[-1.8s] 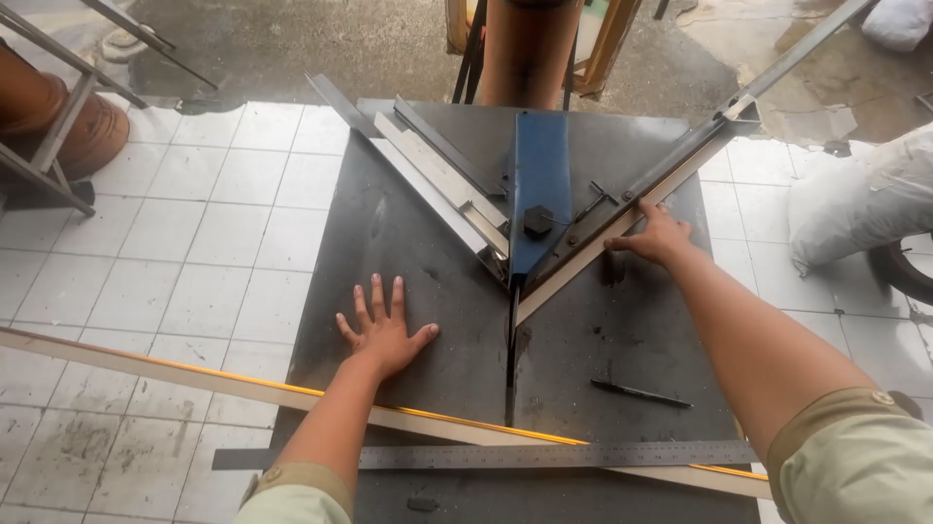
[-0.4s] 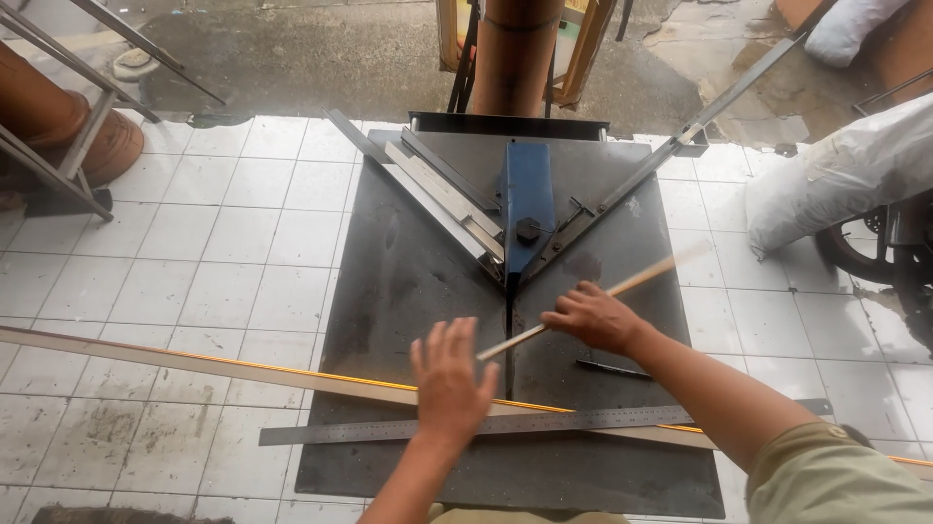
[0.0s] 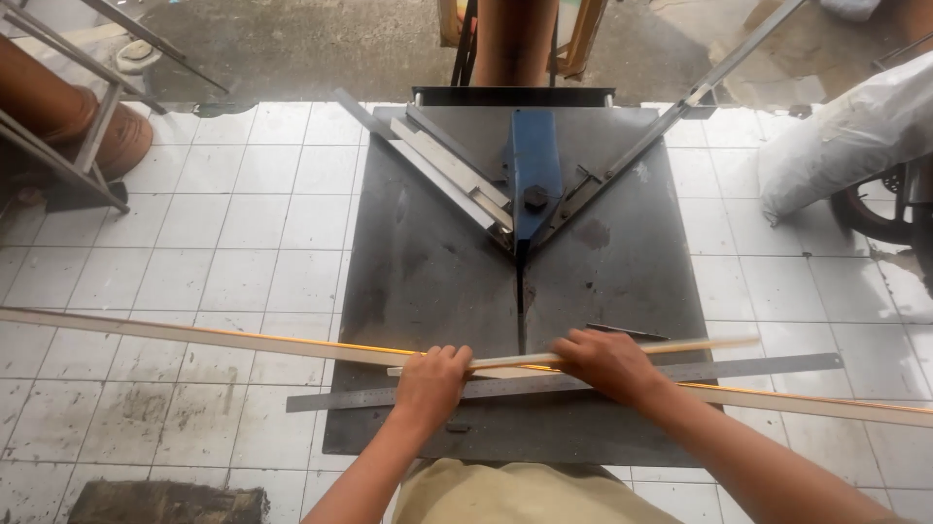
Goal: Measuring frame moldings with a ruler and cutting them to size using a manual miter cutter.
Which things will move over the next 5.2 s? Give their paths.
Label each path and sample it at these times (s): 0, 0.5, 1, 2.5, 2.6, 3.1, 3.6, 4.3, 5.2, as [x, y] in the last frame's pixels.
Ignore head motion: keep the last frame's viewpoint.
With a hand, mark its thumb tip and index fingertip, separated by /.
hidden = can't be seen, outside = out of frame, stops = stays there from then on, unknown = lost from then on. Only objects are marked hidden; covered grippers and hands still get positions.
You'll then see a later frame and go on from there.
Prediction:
short gold-edged molding piece: [576, 357] [602, 394] [529, 423] [532, 434] stops
long gold-edged molding strip: [466, 365] [466, 365] [466, 365] [502, 368] [511, 359] [447, 286] [456, 247] [414, 189] [409, 178]
left hand: [465, 367]/[457, 373] [508, 387]/[531, 380] [467, 422]/[474, 411] [503, 360]/[513, 386] [499, 345]/[510, 353] [380, 266]/[373, 272] [428, 244]/[417, 226] [453, 237]/[421, 221] [483, 255]/[456, 226]
right hand: [558, 361]/[567, 354] [574, 397]/[583, 386] [554, 438]/[553, 413] [572, 384]/[572, 359] [564, 372]/[562, 349] [692, 346]/[708, 346] [618, 366]/[649, 370] [540, 325]/[542, 298] [570, 280]/[566, 277]

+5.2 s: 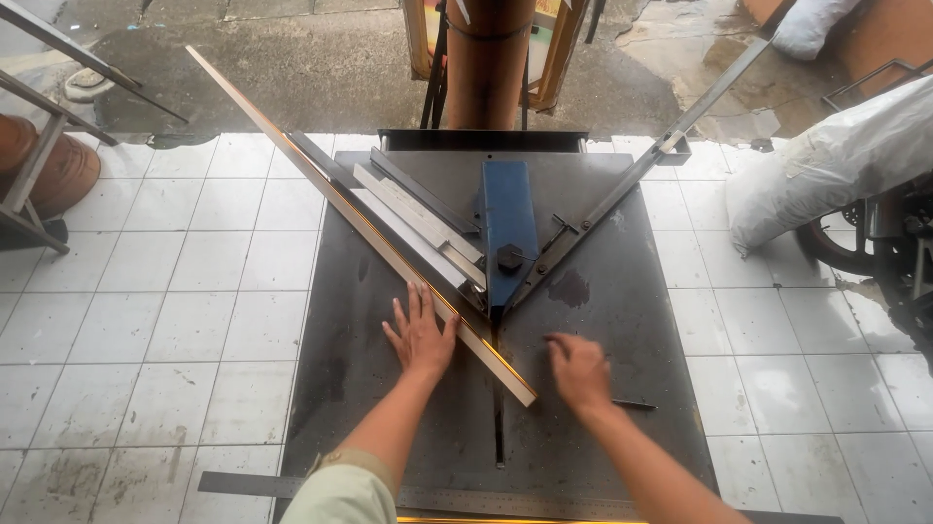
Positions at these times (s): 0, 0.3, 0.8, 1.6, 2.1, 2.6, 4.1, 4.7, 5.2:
long gold-edged molding strip: [372, 237] [356, 210] [348, 200] [346, 197] [350, 192] [354, 164] [342, 244] [388, 286] [445, 362]
left hand: [456, 317]/[426, 285] [450, 298]/[423, 267] [430, 280]/[402, 249] [456, 300]/[415, 257] [455, 290]/[416, 249] [452, 255]/[414, 217] [444, 387]/[427, 329] [405, 295]/[411, 292] [461, 369]/[458, 348]
right hand: [552, 344]/[548, 339] [576, 334]/[580, 315] [572, 331]/[579, 316] [575, 333]/[581, 314] [572, 329]/[579, 309] [564, 291]/[572, 275] [525, 424]/[537, 419] [598, 392]/[589, 356] [882, 282]/[824, 282]

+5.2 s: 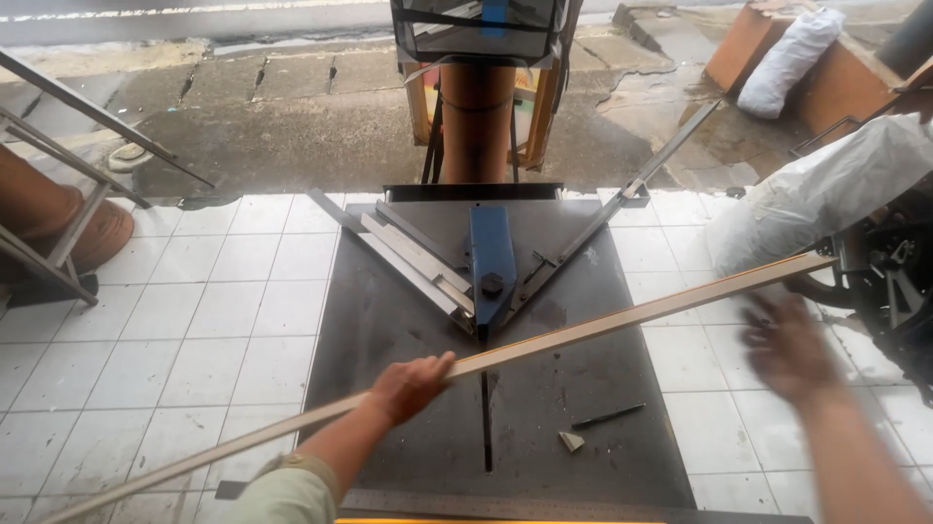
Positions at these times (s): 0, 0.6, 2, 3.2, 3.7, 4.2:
long gold-edged molding strip: [437, 376] [422, 403] [389, 424] [392, 433] [428, 409] [454, 385]
left hand: [451, 382]/[448, 363] [388, 435]/[396, 394] [372, 444]/[361, 416] [306, 521]/[290, 515] [400, 454]/[405, 434] [443, 406]/[440, 404]
right hand: [793, 289]/[750, 292] [590, 302]/[589, 315] [532, 319]/[562, 304] [523, 318]/[552, 297] stops

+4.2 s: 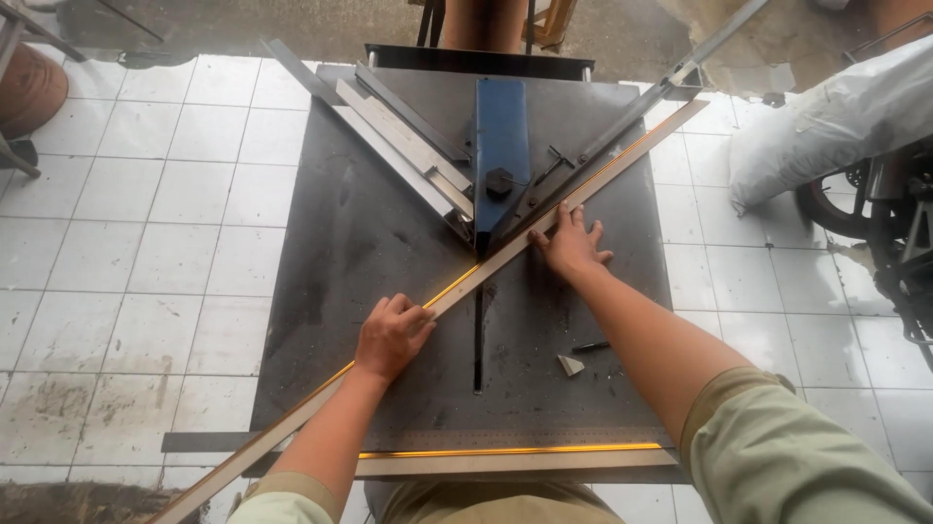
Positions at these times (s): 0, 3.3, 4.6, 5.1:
long gold-edged molding strip: [445, 301] [524, 238] [522, 238] [489, 272]
right hand: [533, 231]/[565, 203] [593, 169]/[618, 147] [589, 168]/[623, 135] [593, 169]/[606, 156]

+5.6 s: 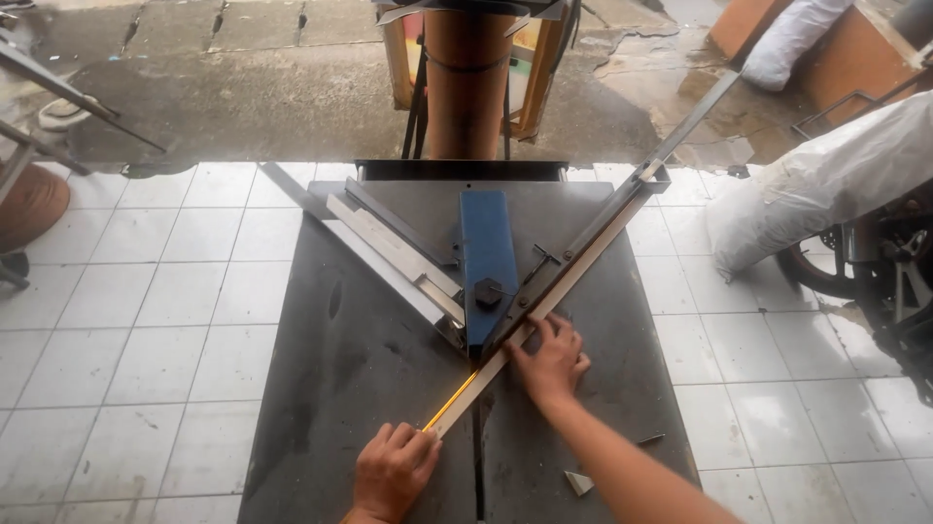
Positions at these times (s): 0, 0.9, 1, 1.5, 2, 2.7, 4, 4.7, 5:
long gold-edged molding strip: [466, 397] [444, 414] [442, 398] [437, 357] [434, 429] outside outside [372, 508] [372, 508]
left hand: [435, 440]/[430, 444] [425, 451]/[432, 434] [426, 440]/[432, 423] [426, 396]/[435, 379] [418, 452]/[431, 427] [447, 514]/[509, 474] outside/[463, 518] [537, 488]/[542, 492] [572, 428]/[592, 410]
right hand: [508, 345]/[529, 318] [502, 355]/[512, 338] [502, 347]/[510, 331] [498, 309]/[507, 293] [501, 350]/[511, 331] [523, 351]/[516, 343] [659, 390]/[668, 404] [552, 332]/[564, 304] [599, 285]/[612, 269]

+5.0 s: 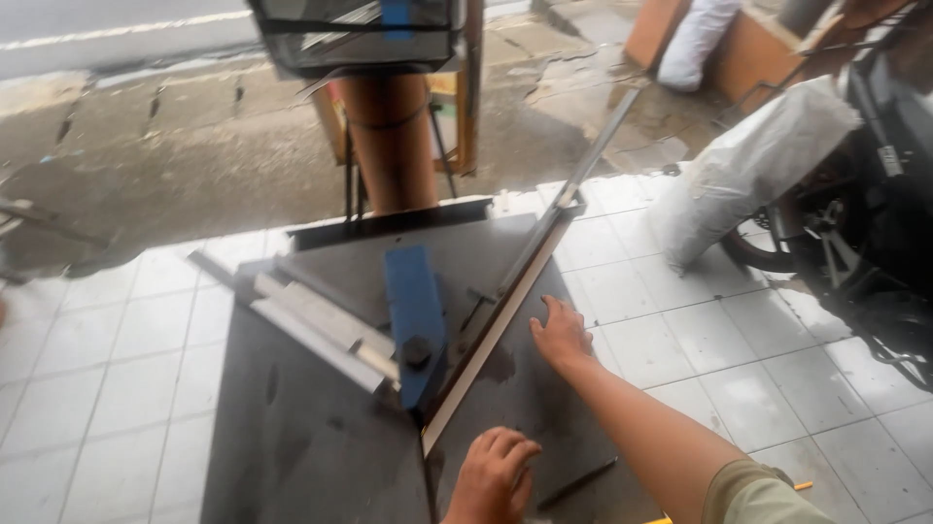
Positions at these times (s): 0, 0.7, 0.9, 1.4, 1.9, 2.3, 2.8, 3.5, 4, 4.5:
short gold-edged molding piece: [496, 332] [516, 297] [516, 298] [509, 305] [503, 325] [500, 321] [494, 325] [480, 274] [496, 319] [512, 383]
left hand: [521, 473]/[537, 451] [537, 376]/[524, 334] [538, 377]/[523, 333] [541, 369]/[515, 332] [519, 346]/[513, 326] [533, 377]/[526, 361] [337, 502]/[329, 462] [327, 436]/[329, 398] [327, 508]/[329, 454] outside/[404, 497]
right hand: [533, 318]/[545, 298] [543, 258]/[558, 242] [545, 253]/[559, 239] [533, 267]/[549, 240] [505, 407]/[497, 402] [485, 398]/[467, 359] [491, 400]/[464, 370] [475, 342]/[456, 317] [491, 394]/[468, 360] [484, 448]/[478, 438]

